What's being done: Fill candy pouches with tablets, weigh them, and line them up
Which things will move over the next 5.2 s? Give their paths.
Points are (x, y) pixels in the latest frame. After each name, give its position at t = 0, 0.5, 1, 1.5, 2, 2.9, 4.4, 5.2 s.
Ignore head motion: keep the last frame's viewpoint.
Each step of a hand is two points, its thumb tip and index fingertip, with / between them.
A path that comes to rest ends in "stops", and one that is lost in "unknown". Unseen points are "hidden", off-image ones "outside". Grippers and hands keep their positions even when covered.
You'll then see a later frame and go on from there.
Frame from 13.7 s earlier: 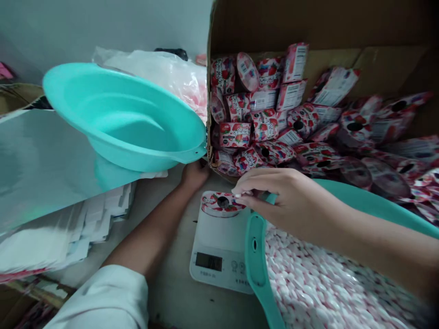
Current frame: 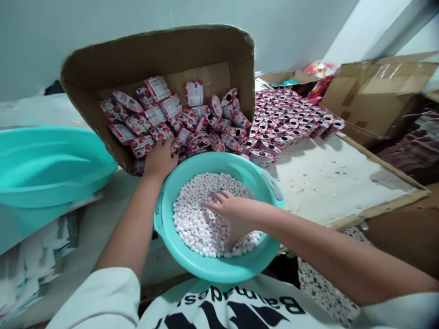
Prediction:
pink strawberry-print candy pouch: hidden (190, 165) (180, 164) (192, 167) (203, 197) stops
left hand: (175, 153)/(172, 136) (195, 172)/(181, 150) (187, 172)/(173, 159) (194, 175)/(185, 167) (194, 204)/(206, 195) (196, 204)/(202, 195) stops
right hand: (234, 253)/(202, 204) (229, 234)/(216, 219) (214, 203)/(201, 180) (228, 259)/(203, 221) (223, 249)/(206, 227) (207, 201)/(199, 193) (216, 232)/(207, 225) (222, 198)/(219, 185)

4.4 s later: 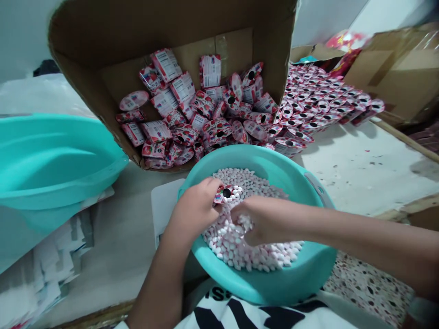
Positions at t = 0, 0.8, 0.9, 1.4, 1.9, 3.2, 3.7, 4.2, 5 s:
pink strawberry-print candy pouch: (226, 196) (228, 194) (225, 192) (225, 190) (224, 188) (224, 193) (223, 192) (221, 184) (213, 179)
left hand: (218, 203)/(225, 192) (219, 203)/(226, 190) (219, 200)/(224, 187) (220, 197)/(220, 185) (219, 197)/(221, 185) (214, 201)/(220, 190) (216, 201)/(222, 189) (220, 195)/(219, 182) (212, 189)/(206, 166)
right hand: (251, 236)/(236, 227) (251, 196)/(244, 180) (253, 213)/(240, 181) (259, 255)/(233, 216) (243, 219)/(235, 213) (244, 242)/(234, 237) (243, 193)/(228, 176) (228, 200)/(234, 187) (227, 183)/(218, 159)

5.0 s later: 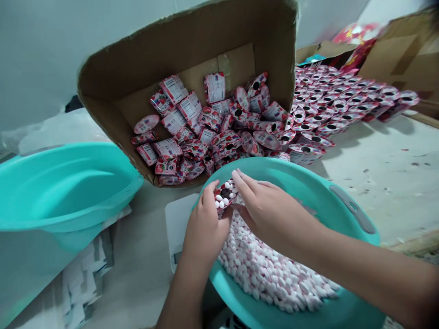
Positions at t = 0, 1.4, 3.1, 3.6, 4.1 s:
pink strawberry-print candy pouch: (226, 196) (226, 198) (198, 193) (156, 210) (176, 215)
left hand: (226, 207)/(218, 182) (232, 205)/(219, 180) (210, 201)/(191, 182) (164, 218)/(150, 200) (176, 226)/(172, 211)
right hand: (241, 201)/(230, 176) (247, 189)/(224, 189) (251, 244)/(230, 199) (253, 222)/(231, 213) (247, 225)/(237, 216)

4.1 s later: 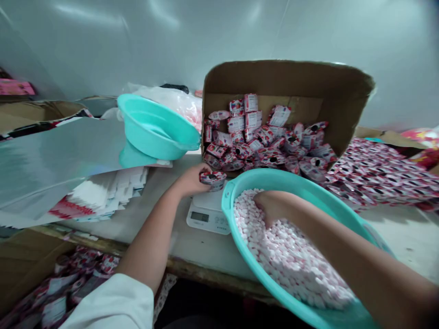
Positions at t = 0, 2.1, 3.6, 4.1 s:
pink strawberry-print candy pouch: (213, 180) (217, 165) (256, 174) (260, 171)
left hand: (209, 187)/(211, 176) (223, 175)/(224, 150) (252, 185)/(256, 164) (255, 186)/(256, 162)

